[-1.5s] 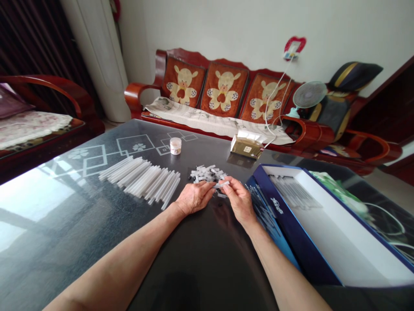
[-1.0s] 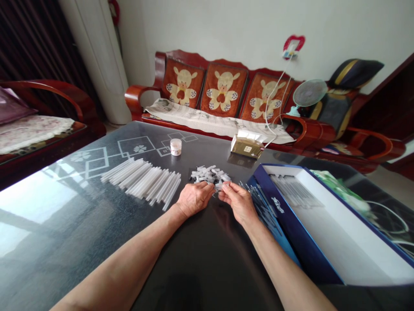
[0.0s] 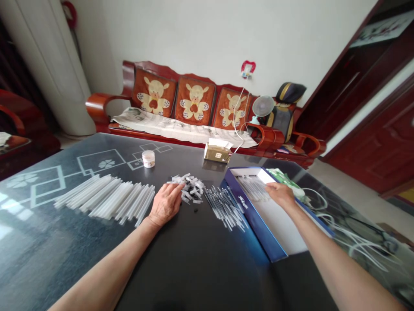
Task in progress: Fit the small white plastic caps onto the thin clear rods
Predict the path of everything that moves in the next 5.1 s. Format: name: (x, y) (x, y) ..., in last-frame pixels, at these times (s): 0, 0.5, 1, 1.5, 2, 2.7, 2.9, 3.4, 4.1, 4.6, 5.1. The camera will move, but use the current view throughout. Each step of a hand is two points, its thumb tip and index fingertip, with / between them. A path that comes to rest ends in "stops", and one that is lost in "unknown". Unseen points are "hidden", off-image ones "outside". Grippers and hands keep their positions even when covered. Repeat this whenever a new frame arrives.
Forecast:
translucent white pen barrel: hidden hidden hidden (146, 209) (163, 212) (185, 193) (185, 193) (177, 194) (171, 193) stops
thin clear ink refill: hidden hidden hidden hidden hidden hidden hidden (216, 193) (206, 185) (208, 181) (203, 184)
left hand: (180, 193)/(185, 186) (181, 197)/(185, 193) (171, 191)/(174, 189) (150, 200)/(145, 204) (159, 213)/(166, 215) (190, 197)/(192, 191) (193, 197)/(195, 188) (190, 194)/(193, 188) (188, 191)/(187, 189) (188, 190)/(188, 185) (189, 192)/(188, 190)
right hand: (266, 185)/(267, 187) (253, 186)/(254, 188) (204, 205)/(199, 202) (199, 210)/(195, 210) (205, 207)/(200, 203) (206, 206)/(200, 202) (206, 206)/(201, 201) (217, 197)/(216, 197) (199, 184)/(198, 180) (198, 182)/(198, 182) (190, 189)/(190, 189)

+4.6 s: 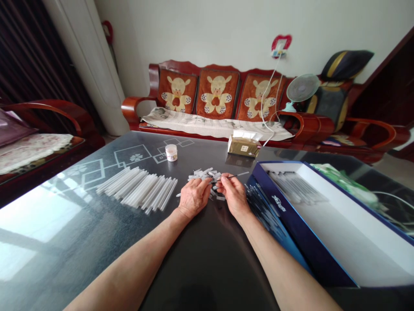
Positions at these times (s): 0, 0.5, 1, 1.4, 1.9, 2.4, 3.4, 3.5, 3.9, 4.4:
thin clear ink refill: (234, 176) (227, 179) (218, 181) hidden hidden hidden hidden hidden hidden hidden
small black end plug: (220, 207) (220, 207) (220, 207) (220, 207) (220, 205) (214, 188) (215, 183) stops
right hand: (222, 177)/(222, 176) (213, 183)/(213, 184) (229, 174)/(231, 174) (224, 176)/(220, 178) (223, 202)/(216, 200) (217, 191)/(213, 189) (217, 185)/(217, 181) (217, 185)/(217, 181) stops

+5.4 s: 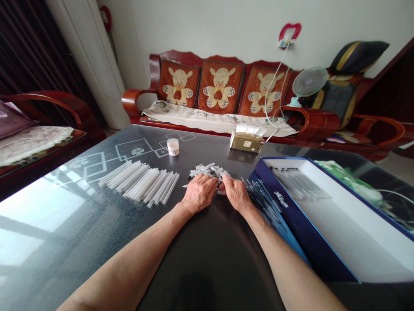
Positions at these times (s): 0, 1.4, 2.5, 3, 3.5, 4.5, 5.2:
translucent white pen barrel: (199, 183) (206, 166) (200, 169) (206, 176) (208, 177) (203, 171) (208, 177)
small white plastic cap: hidden hidden hidden hidden hidden (220, 189) (223, 174)
left hand: (217, 184)/(218, 182) (212, 178)/(212, 173) (198, 173)/(201, 166) (212, 179)/(213, 171) (213, 181)/(214, 175) (206, 175)/(208, 170) (213, 181)/(214, 175)
right hand: (224, 175)/(221, 188) (229, 171)/(224, 178) (207, 193)/(202, 192) (223, 175)/(222, 173) (222, 176)/(221, 173) (223, 193)/(220, 192) (226, 173)/(227, 170)

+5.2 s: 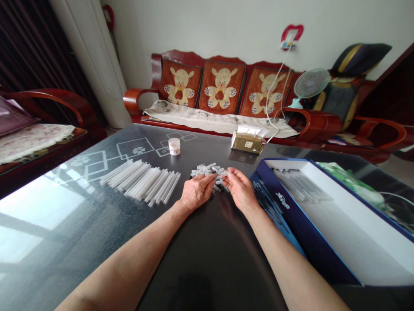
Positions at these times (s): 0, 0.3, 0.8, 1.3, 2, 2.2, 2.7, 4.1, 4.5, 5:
translucent white pen barrel: (210, 177) (210, 178) (212, 178) (213, 182) (216, 182) (216, 182) (217, 183) hidden hidden hidden
small white plastic cap: (224, 174) (221, 175) (223, 177) (219, 181) (222, 182) (222, 182) (223, 183) hidden hidden hidden
left hand: (214, 181)/(216, 175) (214, 181)/(214, 177) (213, 182)/(212, 184) (214, 183)/(212, 188) (216, 184)/(212, 187) (217, 185)/(212, 188) (218, 186)/(214, 188) (205, 179)/(211, 173) (206, 180)/(212, 175) (193, 179)/(197, 170)
right hand: (228, 173)/(229, 170) (223, 175)/(223, 174) (223, 180)/(220, 173) (225, 180)/(221, 179) (224, 178)/(224, 185) (224, 178)/(227, 188) (222, 179)/(228, 187) unknown

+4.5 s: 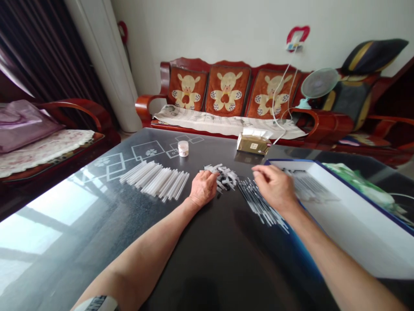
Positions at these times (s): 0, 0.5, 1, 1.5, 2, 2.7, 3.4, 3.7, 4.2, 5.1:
translucent white pen barrel: hidden hidden (186, 184) (196, 194) (208, 180) (207, 182) (206, 184) stops
thin clear ink refill: hidden hidden hidden hidden hidden hidden (257, 187) (257, 180) (250, 180) (251, 183)
left hand: (213, 179)/(218, 175) (201, 178)/(205, 171) (192, 185)/(198, 182) (191, 189)/(196, 193) (213, 184)/(219, 176) (218, 181)/(218, 174) (220, 182)/(220, 178) (220, 183)/(220, 179) (220, 183)/(220, 179) (224, 187)/(224, 184)
right hand: (259, 173)/(253, 170) (228, 193)/(222, 191) (229, 192)/(223, 191) (229, 193)/(223, 191) (235, 191)/(228, 185) (258, 192)/(258, 192) (256, 192)/(256, 196) (258, 184)/(256, 182) (252, 186)/(246, 185) (240, 182)/(237, 182)

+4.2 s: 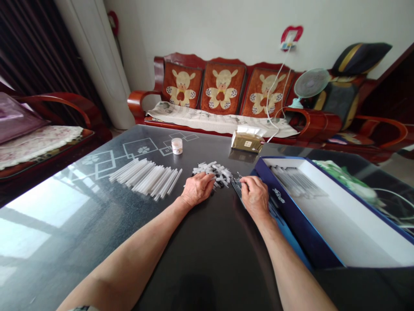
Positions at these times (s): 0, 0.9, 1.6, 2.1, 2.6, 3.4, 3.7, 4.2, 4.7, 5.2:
thin clear ink refill: (243, 177) (244, 180) (227, 181) hidden hidden hidden hidden hidden hidden hidden
left hand: (213, 180)/(214, 177) (218, 184)/(217, 181) (216, 185)/(215, 185) (212, 178)/(216, 172) (212, 179)/(215, 176) (216, 186)/(219, 183) (216, 186)/(219, 184) (217, 185)/(218, 183) (217, 185)/(218, 185) (220, 186)/(219, 187)
right hand: (244, 183)/(239, 182) (233, 178)/(230, 178) (243, 174)/(242, 173) (219, 187)/(214, 183) (219, 188)/(217, 186) (221, 186)/(221, 183) (222, 186)/(220, 184) (221, 185)/(220, 183) (222, 186)/(221, 185) (225, 183)/(222, 189)

